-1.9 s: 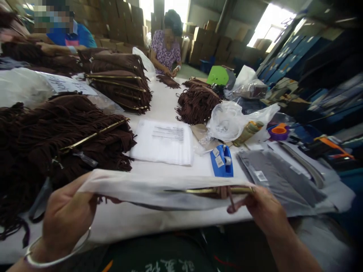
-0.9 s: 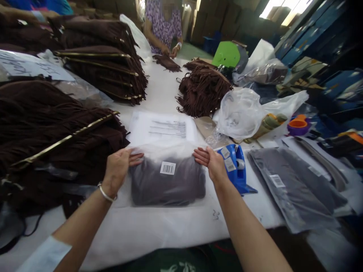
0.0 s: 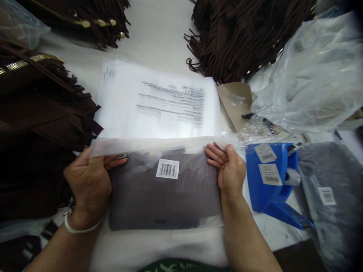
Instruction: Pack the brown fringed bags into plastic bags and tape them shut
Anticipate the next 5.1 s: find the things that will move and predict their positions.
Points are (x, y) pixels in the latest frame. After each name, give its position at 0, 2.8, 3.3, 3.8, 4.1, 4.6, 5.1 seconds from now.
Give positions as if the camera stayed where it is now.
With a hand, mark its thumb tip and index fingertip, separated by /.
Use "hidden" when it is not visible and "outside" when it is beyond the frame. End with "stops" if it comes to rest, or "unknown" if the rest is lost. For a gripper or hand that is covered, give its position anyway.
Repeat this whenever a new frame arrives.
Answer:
brown fringed bag: (164, 191) (175, 193) stops
clear plastic bag with barcode: (164, 185) (217, 170) stops
small translucent sheet: hidden hidden hidden outside outside (200, 251) (189, 184)
right hand: (228, 145)/(215, 145) (324, 106)/(325, 95) (331, 77)/(321, 83) outside/(299, 269) outside (347, 112)/(323, 108) (302, 86)/(314, 65)

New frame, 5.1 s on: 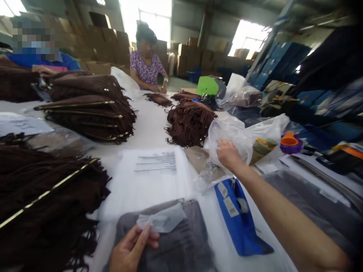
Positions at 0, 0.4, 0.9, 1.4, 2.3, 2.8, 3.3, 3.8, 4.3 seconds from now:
brown fringed bag: (167, 240) (167, 240) (167, 240) (167, 240) (167, 240) outside outside stops
clear plastic bag with barcode: (167, 243) (167, 243) outside outside outside outside outside stops
small translucent sheet: (162, 219) outside outside outside (146, 255) outside outside stops
left hand: (147, 231)/(152, 236) outside outside outside outside outside outside outside outside
right hand: (215, 150)/(216, 141) outside outside unknown

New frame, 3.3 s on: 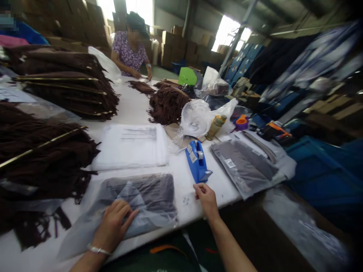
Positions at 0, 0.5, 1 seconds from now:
right hand: (195, 185)/(195, 189) (214, 176)/(210, 177) (215, 177)/(220, 169)

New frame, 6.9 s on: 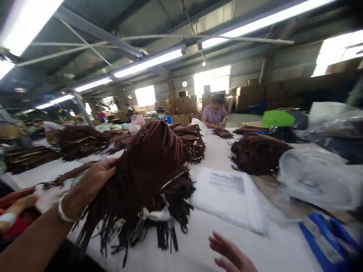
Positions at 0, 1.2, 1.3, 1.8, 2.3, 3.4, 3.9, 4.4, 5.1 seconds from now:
brown fringed bag: (145, 170) (248, 255) (250, 255) (241, 250) (235, 247) (235, 247) (240, 240) (244, 247) (244, 247)
left hand: (127, 167)/(130, 160) outside outside outside outside outside outside outside (202, 239)/(201, 235)
right hand: (220, 239)/(211, 216) (275, 266)/(276, 258) (276, 267)/(276, 258) (275, 266)/(274, 258) (275, 266)/(273, 257) (276, 267)/(274, 257) (271, 255)/(264, 244) outside outside

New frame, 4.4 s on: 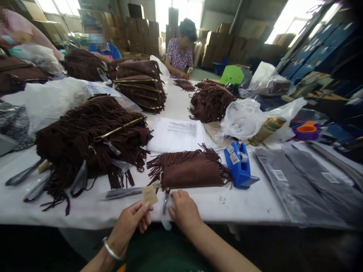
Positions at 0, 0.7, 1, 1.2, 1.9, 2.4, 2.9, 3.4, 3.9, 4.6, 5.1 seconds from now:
brown fringed bag: (192, 170) (192, 170) (192, 170) (192, 170) (192, 170) (192, 170) (192, 170) (192, 170) (192, 170) (183, 178) (189, 182)
left hand: (152, 204)/(152, 213) (154, 174)/(154, 172) (137, 203)/(135, 200) (159, 214)/(157, 220) (168, 193)/(167, 200) (149, 166)/(149, 173) (161, 166)/(156, 172) (175, 180)/(174, 182) (163, 184)/(166, 180) (151, 166)/(161, 163) (167, 183)/(169, 172)
right hand: (175, 207)/(174, 199) (178, 196)/(173, 191) (175, 192)/(171, 179) (174, 191)/(170, 179) (182, 199)/(174, 180) (185, 187)/(175, 177) (185, 193)/(174, 183) (188, 194)/(181, 182) (182, 188)/(172, 176) (185, 191)/(171, 180) (178, 194)/(172, 185)

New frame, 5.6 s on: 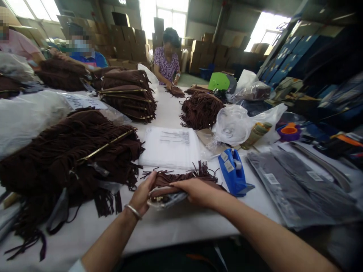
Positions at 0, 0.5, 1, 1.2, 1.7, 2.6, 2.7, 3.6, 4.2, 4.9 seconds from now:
brown fringed bag: (184, 187) (192, 154) (179, 191) (180, 200) stops
right hand: (186, 195)/(170, 187) (190, 147)/(184, 147) (173, 204)/(163, 194) (173, 216)/(162, 205) (173, 223)/(162, 210) (173, 222)/(162, 210) (173, 222)/(162, 210) (226, 234)/(216, 226) (234, 185)/(213, 182) (238, 221)/(229, 222)

